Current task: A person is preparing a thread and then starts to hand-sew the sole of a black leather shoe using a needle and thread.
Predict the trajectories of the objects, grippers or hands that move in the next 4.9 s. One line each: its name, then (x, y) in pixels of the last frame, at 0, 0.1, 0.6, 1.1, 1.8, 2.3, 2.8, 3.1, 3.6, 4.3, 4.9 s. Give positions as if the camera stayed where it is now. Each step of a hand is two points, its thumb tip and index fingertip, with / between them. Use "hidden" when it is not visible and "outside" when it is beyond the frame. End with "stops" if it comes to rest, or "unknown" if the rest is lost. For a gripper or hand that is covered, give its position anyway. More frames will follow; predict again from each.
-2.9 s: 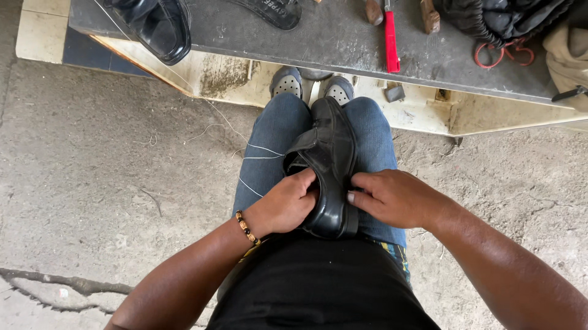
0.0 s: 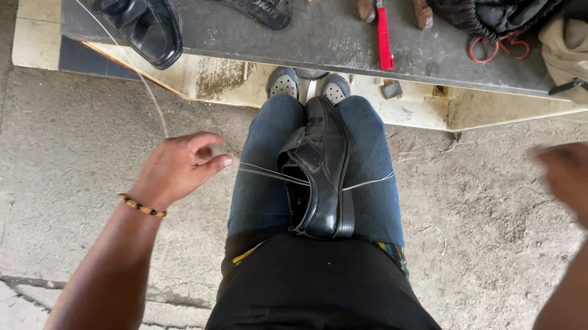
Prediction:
sewing awl with red and black handle: hidden (488, 181) (374, 182) (421, 159) (470, 161) (407, 196) (424, 181) (385, 198) (372, 191) (367, 189) (367, 189)
long white thread: (294, 180) (294, 180) (291, 177) (358, 180) (357, 184) (363, 185) (367, 185) (366, 180) (369, 173) stops
left hand: (228, 165)/(224, 150) (217, 166)/(213, 153) (223, 160)/(224, 156) (297, 198)/(296, 186) (178, 137)/(175, 143) (277, 186)/(281, 176) (298, 197)/(291, 193) (296, 199)/(289, 195) (294, 198)/(287, 193) (296, 196)/(289, 191) (297, 194)/(289, 190)
right hand: (503, 167)/(510, 170) (469, 186)/(477, 189) (365, 192)/(357, 176) (407, 163)/(405, 164) (447, 167)/(443, 171) (397, 205)/(398, 204) (409, 184)/(414, 182) (374, 206)/(372, 191) (358, 206)/(361, 192) (356, 200)/(361, 192) (355, 199)/(360, 191)

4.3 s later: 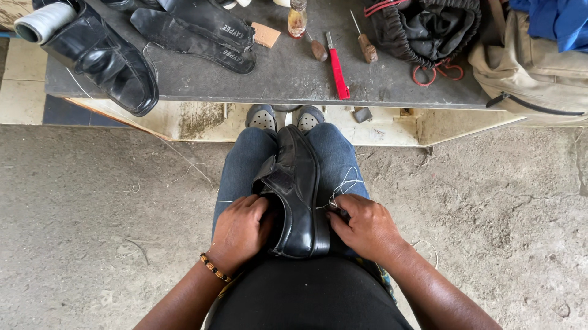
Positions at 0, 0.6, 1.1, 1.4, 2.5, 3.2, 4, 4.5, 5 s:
sewing awl with red and black handle: (339, 210) (339, 210) (338, 210) (360, 211) (361, 216) (433, 183) (396, 183) (471, 160) (556, 134)
left hand: (273, 224)/(265, 220) (273, 222)/(265, 220) (272, 224)/(265, 220) (268, 222)/(264, 219) (245, 221)/(241, 223) (181, 200)/(183, 203) (276, 221)/(280, 210) (267, 221)/(274, 216) (291, 225)/(272, 234)
right hand: (330, 221)/(334, 214) (329, 220)/(333, 213) (329, 221)/(333, 213) (350, 232)/(351, 206) (350, 220)/(350, 210) (419, 184)/(426, 170) (383, 187)/(381, 181) (541, 104)/(537, 100) (501, 138)/(514, 122)

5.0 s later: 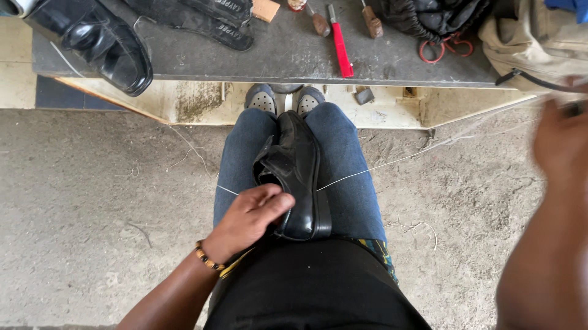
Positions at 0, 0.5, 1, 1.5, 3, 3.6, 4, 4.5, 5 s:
sewing awl with red and black handle: (571, 109) (453, 161) (348, 207) (335, 204) hidden (335, 196) (339, 197) (333, 198) (347, 195)
long white thread: (345, 179) (337, 185) (333, 182) (333, 182) (333, 182) (233, 189) (271, 199) (231, 197) (332, 189)
left hand: (294, 204)/(275, 213) (303, 219)/(306, 206) (298, 213)/(311, 202) (301, 214)/(306, 200) (291, 223)/(288, 221) (297, 211)/(288, 207) (246, 211)/(255, 212) (295, 209)/(303, 207) (297, 210)/(307, 209)
right hand: (512, 114)/(527, 97) (373, 182)/(371, 189) (347, 219)/(336, 198) (341, 213)/(327, 199) (321, 210)/(319, 210) (325, 216)/(326, 203) (329, 211)/(334, 196) (323, 213)/(331, 200) (324, 216)/(355, 195)

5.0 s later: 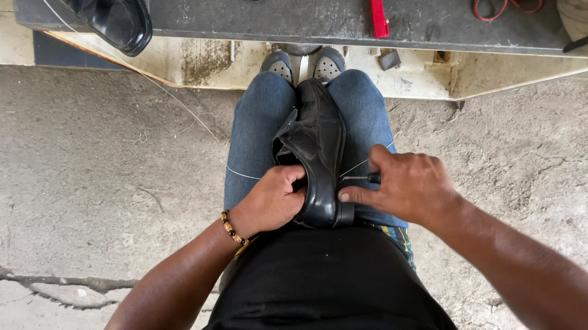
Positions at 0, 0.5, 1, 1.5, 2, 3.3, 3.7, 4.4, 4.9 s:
sewing awl with red and black handle: (369, 178) (385, 188) (387, 197) (375, 195) (374, 190) (414, 188) (424, 175) (393, 186) (371, 171)
long white thread: (353, 170) (355, 178) (351, 184) (351, 184) (352, 181) (356, 178) (355, 178) (349, 174) (349, 169)
left hand: (313, 192)/(324, 192) (278, 181)/(285, 173) (247, 165)/(250, 154) (297, 194)/(305, 186) (308, 195)/(311, 182) (309, 194)/(304, 186) (309, 193)/(301, 187) (286, 181)/(292, 174) (323, 201)/(308, 201)
right hand: (343, 200)/(378, 178) (391, 185)/(370, 189) (382, 211)/(374, 203) (365, 206)/(361, 189) (356, 205)/(367, 194) (395, 195)/(392, 192) (411, 187)/(403, 166) (383, 197)/(379, 183) (368, 181)/(363, 168)

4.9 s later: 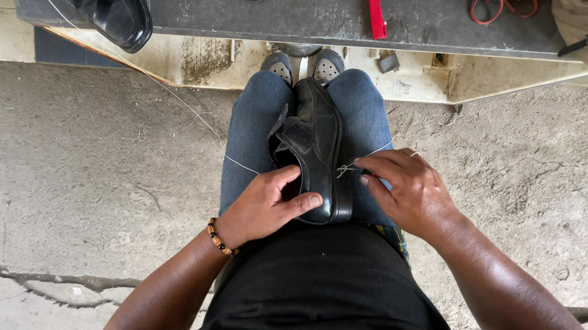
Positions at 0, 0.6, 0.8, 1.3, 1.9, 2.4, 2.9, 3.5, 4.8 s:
sewing awl with red and black handle: (366, 171) (367, 171) (368, 188) (373, 186) (372, 179) (363, 171) (361, 179) (365, 183) hidden
long white thread: (345, 169) (347, 169) (348, 177) (351, 174) (346, 170) (344, 168) (344, 171) (352, 164) (359, 171)
left hand: (318, 200)/(303, 199) (313, 197)/(303, 196) (319, 207)/(305, 198) (310, 205)/(298, 174) (269, 172)/(270, 154) (302, 191)/(295, 177) (313, 188)/(311, 169) (339, 176)/(332, 177) (321, 196)/(322, 185)
right hand: (363, 181)/(358, 168) (364, 180)/(358, 166) (351, 201)/(351, 189) (349, 207)/(360, 195) (362, 186)/(358, 172) (358, 181)/(353, 167) (362, 191)/(353, 180) (359, 195)/(359, 176) outside

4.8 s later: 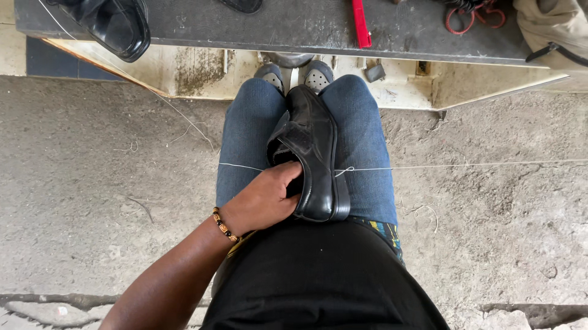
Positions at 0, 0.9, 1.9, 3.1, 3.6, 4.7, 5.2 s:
sewing awl with red and black handle: hidden (376, 187) (421, 188) (346, 191) (347, 194) hidden (348, 189)
long white thread: (349, 170) (342, 176) (342, 174) (346, 175) (346, 175) (346, 175) (245, 154)
left hand: (314, 197)/(314, 186) (288, 197)/(294, 184) (251, 181)/(248, 171) (312, 204)/(320, 191) (318, 206)/(316, 191) (307, 207)/(306, 201) (293, 190)/(289, 194)
right hand: (587, 198)/(560, 182) (346, 194)/(354, 176) (419, 171)/(407, 159) (359, 202)/(344, 191) (357, 200)/(345, 196) (335, 203)/(340, 203) (344, 204)/(346, 193)

